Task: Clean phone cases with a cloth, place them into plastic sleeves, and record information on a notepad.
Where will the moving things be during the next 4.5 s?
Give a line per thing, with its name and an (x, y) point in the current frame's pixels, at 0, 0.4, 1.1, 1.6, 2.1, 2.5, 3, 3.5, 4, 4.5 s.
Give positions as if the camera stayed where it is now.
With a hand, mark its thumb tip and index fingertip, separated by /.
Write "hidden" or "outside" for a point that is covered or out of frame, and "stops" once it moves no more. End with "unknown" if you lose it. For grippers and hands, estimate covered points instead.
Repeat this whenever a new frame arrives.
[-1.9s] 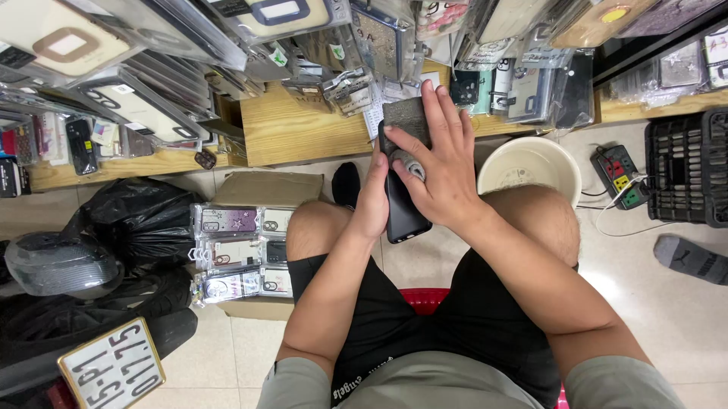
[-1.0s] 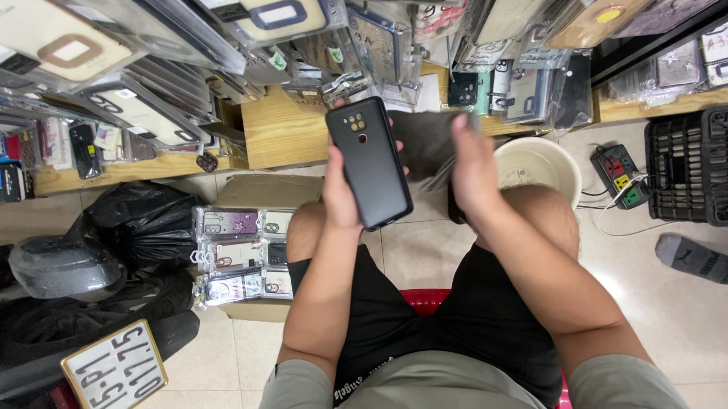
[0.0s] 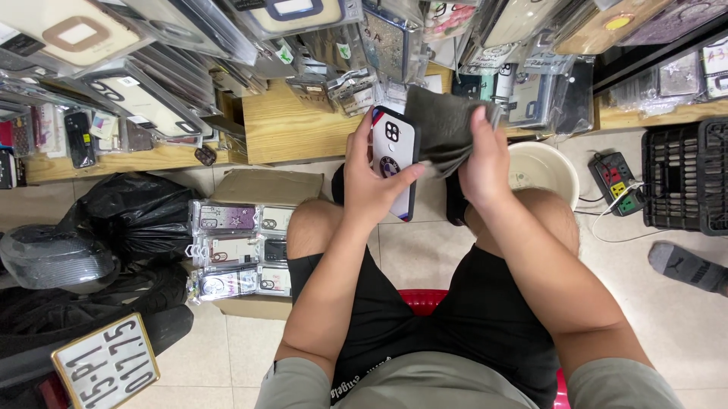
white BMW phone case with black interior: (394, 162) (403, 174) (345, 146) (393, 163) (382, 142) (339, 142) (406, 172) (344, 157) (335, 158) (344, 159)
gray cleaning cloth: (441, 130) (437, 120) (428, 197) (481, 119) (397, 154) (397, 194) (443, 165) (462, 129) (424, 161) (421, 151)
left hand: (421, 169)/(367, 107) (391, 150)/(384, 122) (316, 132)/(327, 117) (367, 160)/(395, 125) (346, 144)/(377, 130) (326, 133)/(325, 104) (429, 194)/(428, 159) (307, 155)/(334, 114) (294, 155)/(325, 115) (303, 156)/(341, 121)
right hand: (480, 106)/(466, 110) (443, 148)/(434, 110) (472, 177)/(464, 182) (519, 122)/(492, 75) (368, 237)/(348, 186) (421, 181)/(419, 187) (477, 163)/(419, 133) (476, 88)/(479, 97) (425, 131)/(437, 130) (424, 127)/(431, 129)

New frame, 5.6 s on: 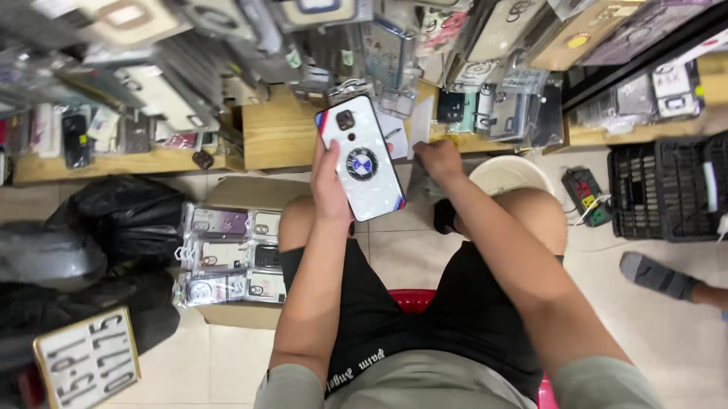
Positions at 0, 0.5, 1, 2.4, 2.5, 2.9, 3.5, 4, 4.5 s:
white BMW phone case with black interior: (361, 158) (341, 230) (352, 236) (354, 211) (348, 210) (358, 211) (348, 207) (346, 202) (350, 199)
gray cleaning cloth: (424, 184) (438, 273) (418, 294) (437, 240) (441, 218) (440, 111) (437, 94) stops
white plastic sleeve: (420, 123) (425, 215) (372, 244) hidden hidden hidden hidden (411, 239) (411, 239)
clear ballpoint pen: (392, 134) (392, 134) (392, 134) (392, 134) (392, 134) (392, 134) (392, 134) (392, 134) (396, 162)
left hand: (340, 142)/(331, 113) (334, 196)/(362, 171) (330, 199)/(388, 196) (348, 207)/(340, 185) (339, 205)/(331, 184) (349, 208)/(341, 185) (337, 212)/(330, 191) (335, 212)/(333, 194) (340, 211)/(339, 193)
right hand: (413, 147)/(421, 153) (447, 248)/(431, 235) (414, 273)/(392, 265) (436, 218)/(436, 211) (456, 192)/(454, 189) (468, 89)/(459, 89) (477, 102)/(468, 115) (389, 159)/(380, 137) (395, 170)/(400, 167)

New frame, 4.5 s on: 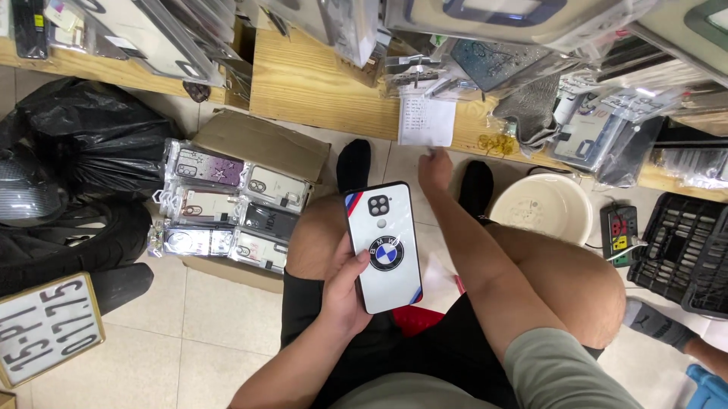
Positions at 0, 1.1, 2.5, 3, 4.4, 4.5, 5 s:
white BMW phone case with black interior: (383, 248) (317, 326) outside stops
lined notepad: (427, 119) (436, 176) outside outside outside outside outside
clear ballpoint pen: (431, 152) (423, 228) outside outside outside outside outside
left hand: (366, 253)/(367, 217) (292, 329)/(290, 300) outside/(400, 391) outside/(397, 367) outside outside outside
right hand: (426, 157)/(432, 154) (440, 186)/(440, 184) outside outside outside outside outside

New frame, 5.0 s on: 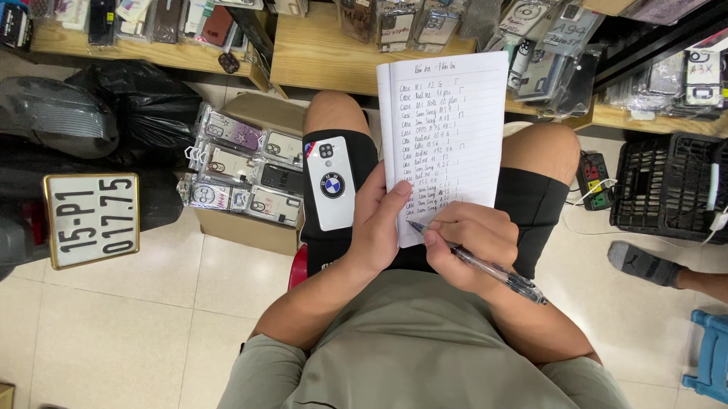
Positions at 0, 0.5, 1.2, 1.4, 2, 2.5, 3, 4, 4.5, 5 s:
clear ballpoint pen: (478, 262) (477, 261) (476, 261) (486, 263) (482, 258) (483, 259) (486, 261) (496, 258) stops
right hand: (428, 224)/(434, 240) (429, 221)/(435, 241) (427, 221)/(434, 240) (434, 220)/(444, 242) (432, 217)/(444, 240) (430, 219)/(440, 241) (438, 217)/(446, 241) (447, 217)/(457, 238) stops

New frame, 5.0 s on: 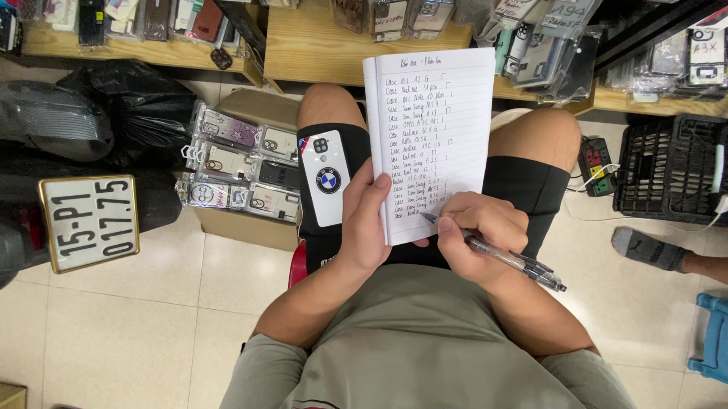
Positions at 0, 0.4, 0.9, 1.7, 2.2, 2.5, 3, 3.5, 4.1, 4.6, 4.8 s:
clear ballpoint pen: (493, 251) (504, 246) (505, 237) (498, 242) (498, 244) (499, 245) (500, 243) (503, 244) (512, 242) stops
right hand: (438, 211)/(451, 235) (452, 211)/(456, 230) (440, 204)/(453, 221) (438, 204)/(449, 224) (439, 202)/(449, 225) (439, 202)/(453, 228) (439, 203)/(453, 229) (442, 203)/(455, 228) stops

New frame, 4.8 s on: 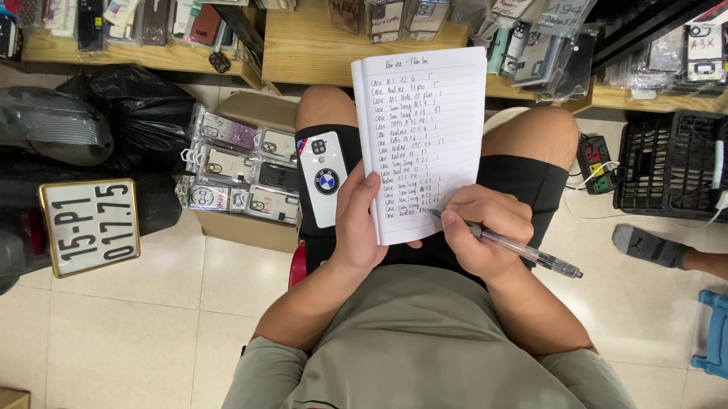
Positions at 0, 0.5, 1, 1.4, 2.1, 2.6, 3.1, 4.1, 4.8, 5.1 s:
clear ballpoint pen: (506, 242) (505, 240) (504, 240) (506, 240) (507, 239) (505, 241) (509, 231) (534, 222) (534, 224) (523, 229)
right hand: (442, 204)/(454, 225) (441, 203)/(455, 226) (440, 203)/(456, 228) (443, 200)/(457, 225) (445, 198)/(457, 221) (444, 200)/(457, 223) (443, 197)/(462, 221) (472, 195)/(486, 215) (472, 198)/(486, 216) (462, 197)/(473, 219)

